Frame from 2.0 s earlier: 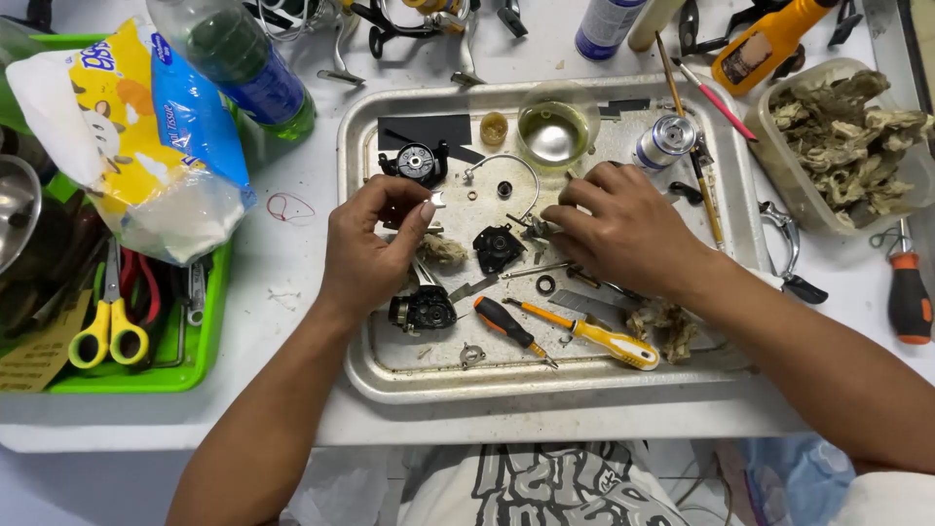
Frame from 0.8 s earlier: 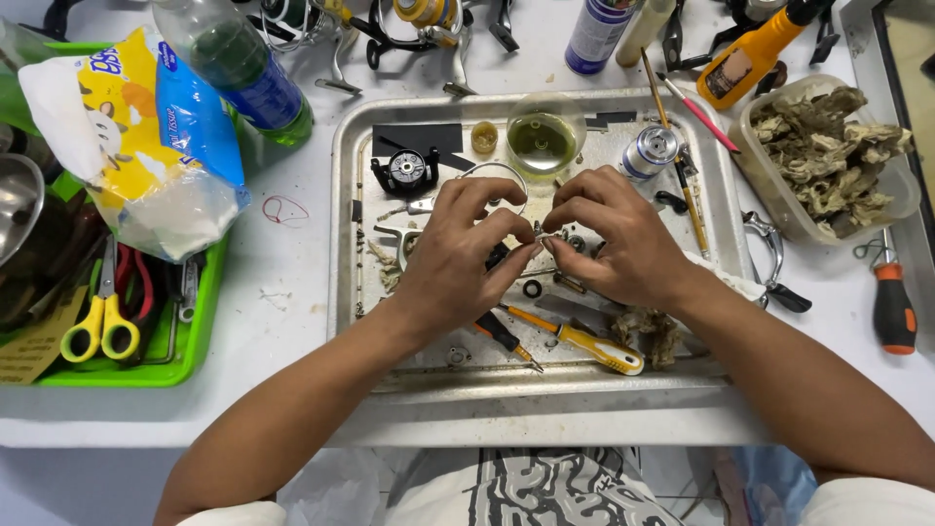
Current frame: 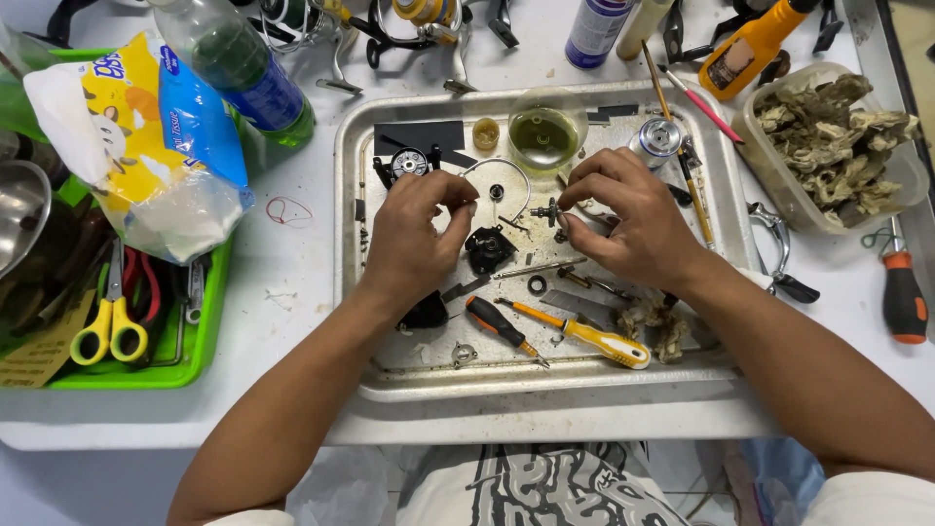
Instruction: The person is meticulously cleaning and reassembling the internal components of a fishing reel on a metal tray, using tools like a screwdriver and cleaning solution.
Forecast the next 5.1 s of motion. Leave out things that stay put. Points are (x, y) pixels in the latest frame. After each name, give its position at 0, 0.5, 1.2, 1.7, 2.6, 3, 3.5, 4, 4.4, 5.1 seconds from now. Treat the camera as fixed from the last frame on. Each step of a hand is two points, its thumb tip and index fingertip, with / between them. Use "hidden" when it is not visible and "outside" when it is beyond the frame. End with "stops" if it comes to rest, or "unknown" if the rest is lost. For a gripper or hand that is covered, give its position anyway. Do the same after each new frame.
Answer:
small dark gear with shaft: (551, 212) (545, 221) (546, 218) (547, 217) (541, 239) (538, 249) (538, 245) (542, 230) (540, 245) (507, 221)
left hand: (471, 207)/(475, 197) (485, 236)/(493, 221) (477, 246)/(470, 242) (472, 216)/(475, 205) (527, 267)/(532, 221) (524, 269)/(527, 236) (515, 247)/(517, 241) (476, 216)/(480, 196) (525, 271)/(526, 233) (506, 244)/(497, 211)
right hand: (563, 215)/(563, 207) (556, 221)/(553, 215) (558, 220)/(553, 212) (559, 217)/(556, 210) (551, 239)/(544, 230) (551, 246)/(540, 237) (551, 244)/(541, 233) (552, 229)/(547, 219) (550, 241)/(539, 232) (555, 220)/(558, 219)

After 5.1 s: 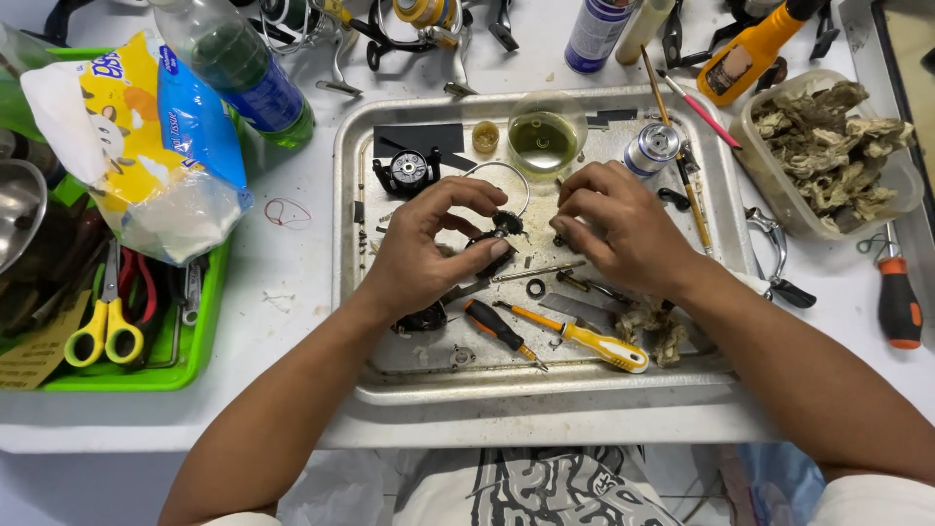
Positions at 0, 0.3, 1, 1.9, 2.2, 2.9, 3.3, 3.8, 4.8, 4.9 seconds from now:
small dark gear with shaft: (507, 224) (494, 218) (513, 232) (525, 259) (526, 260) (518, 247) (511, 238) stops
left hand: (506, 247)/(497, 214) (502, 244)/(478, 214) (517, 258)/(497, 243) (522, 279)/(532, 238) (524, 281)/(534, 238) (521, 270)/(513, 218) (516, 257)/(511, 223) (514, 251)/(509, 224) stops
right hand: (555, 223)/(557, 222) (563, 223)/(552, 214) (568, 229)/(551, 216) (540, 255)/(534, 251) (540, 259)/(541, 257) (555, 235)/(552, 231) (589, 181)/(586, 174) (642, 268)/(621, 240) (707, 344)/(666, 333) (684, 365)/(662, 322)

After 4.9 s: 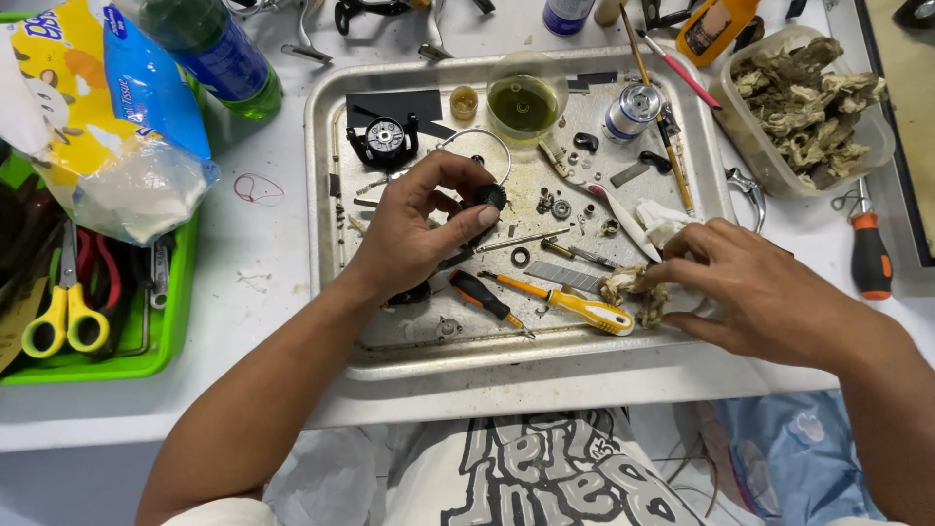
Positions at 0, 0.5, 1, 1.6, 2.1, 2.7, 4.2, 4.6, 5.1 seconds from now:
small dark gear with shaft: (491, 197) (494, 207) (500, 217) (492, 215) (498, 222) (499, 221) (491, 209) (490, 204) (495, 221)
crumpled grease-stained tissue: (634, 291) (635, 289) (544, 214) (521, 225) (531, 225) (534, 224) (529, 217) (527, 225) (517, 227)
left hand: (494, 213)/(486, 187) (490, 224)/(493, 180) (504, 240)/(498, 199) (500, 230)/(494, 186) (504, 234)/(507, 196) (504, 239)/(501, 199) (504, 232)/(484, 171) (502, 228)/(491, 189) (502, 249)/(503, 210)
right hand: (669, 327)/(646, 285) (644, 298)/(640, 280) (540, 219)/(546, 197) (507, 227)/(495, 216) (514, 226)/(509, 207) (509, 224)/(509, 204) (520, 214)/(507, 199) (518, 211)/(500, 201) (515, 218)/(506, 222)

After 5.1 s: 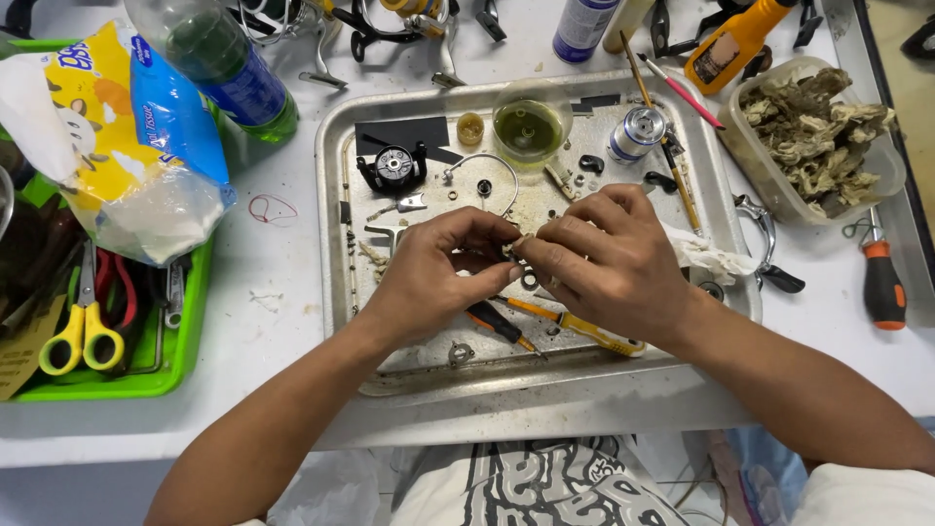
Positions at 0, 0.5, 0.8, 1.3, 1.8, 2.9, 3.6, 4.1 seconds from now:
crumpled grease-stained tissue: (535, 257) (546, 270) (553, 259) (536, 252) (543, 263) (537, 250) (545, 272) (559, 262)
left hand: (518, 276)/(519, 238) (523, 261)/(509, 225) (520, 258)/(501, 220) (530, 268)/(523, 220) (526, 265)/(515, 217) (530, 275)/(524, 224) (519, 261)/(491, 220) (523, 264)/(485, 233)

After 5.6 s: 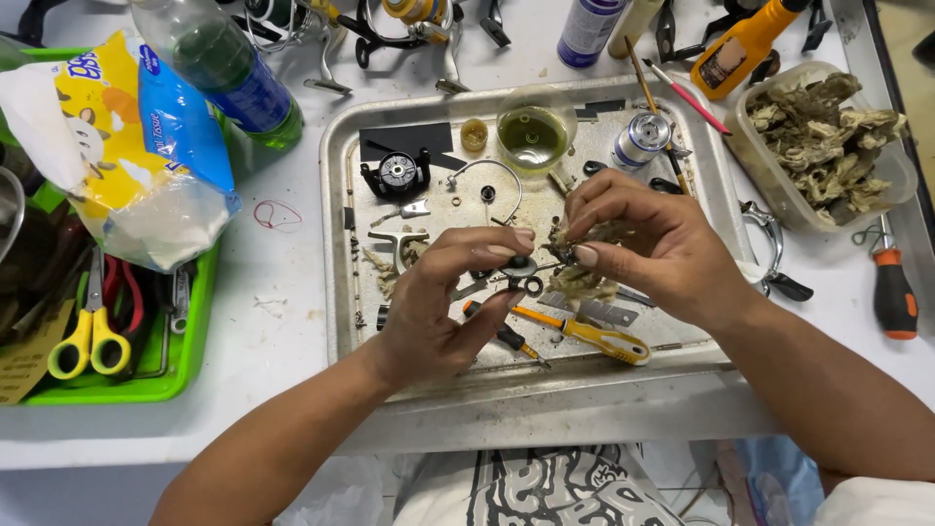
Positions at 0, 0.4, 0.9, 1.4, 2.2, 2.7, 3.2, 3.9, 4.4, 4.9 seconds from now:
small dark gear with shaft: (519, 266) (519, 263) (506, 246) (507, 243) (508, 253) (512, 255) (510, 256) (512, 248) (513, 260) (513, 262)
crumpled grease-stained tissue: (580, 269) (579, 276) (577, 273) (561, 275) (527, 278) (527, 275) (532, 272) (555, 247) (544, 260) (537, 262)
left hand: (520, 296)/(504, 253) (518, 295)/(497, 243) (512, 274)/(475, 212) (511, 270)/(497, 221) (526, 277)/(495, 228) (527, 278)/(490, 235) (527, 278)/(486, 237) (510, 267)/(492, 233) (535, 282)/(519, 234) (531, 280)/(512, 245)
right hand: (572, 256)/(570, 241) (583, 239)/(577, 219) (589, 228)/(585, 208) (571, 243)/(570, 204) (538, 262)/(550, 240) (527, 267)/(525, 236) (534, 255)/(533, 260) (570, 235)/(583, 205) (542, 259)/(560, 231) (532, 269)/(530, 242)

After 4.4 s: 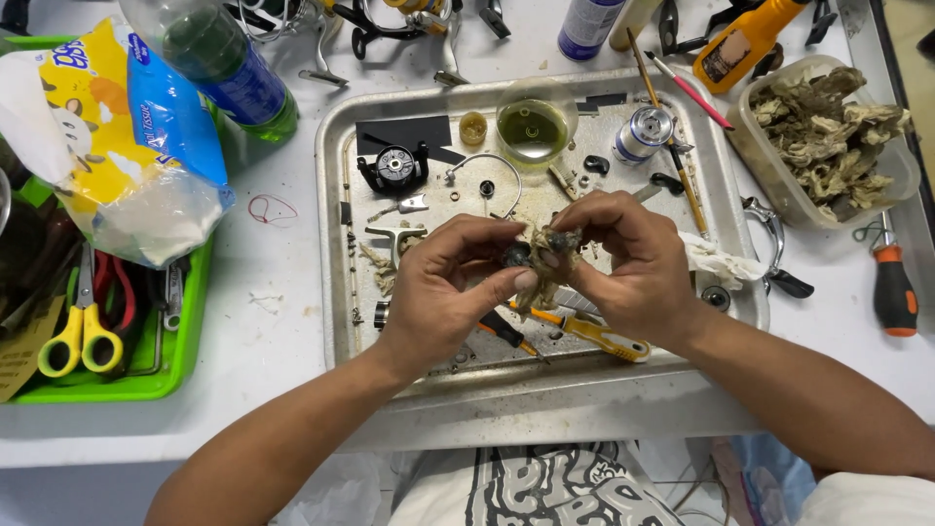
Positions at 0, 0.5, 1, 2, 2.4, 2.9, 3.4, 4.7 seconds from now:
small dark gear with shaft: (516, 256) (515, 257) (517, 258) (523, 254) (500, 244) (515, 242) (516, 256) hidden
crumpled grease-stained tissue: (546, 256) (540, 257) (542, 259) (551, 263) (520, 251) (562, 233) (532, 243) (522, 267)
left hand: (537, 278)/(521, 229) (533, 276)/(515, 241) (535, 280)/(521, 239) (535, 279)/(482, 209) (517, 268)/(475, 200) (520, 265)/(487, 209) (531, 277)/(502, 227) (513, 302)/(513, 213)
right hand: (545, 255)/(563, 226) (534, 265)/(532, 237) (542, 254)/(543, 236) (555, 239)/(556, 232) (531, 255)/(523, 243) (571, 223)/(573, 197) (535, 251)/(536, 236) (542, 289)/(542, 293)

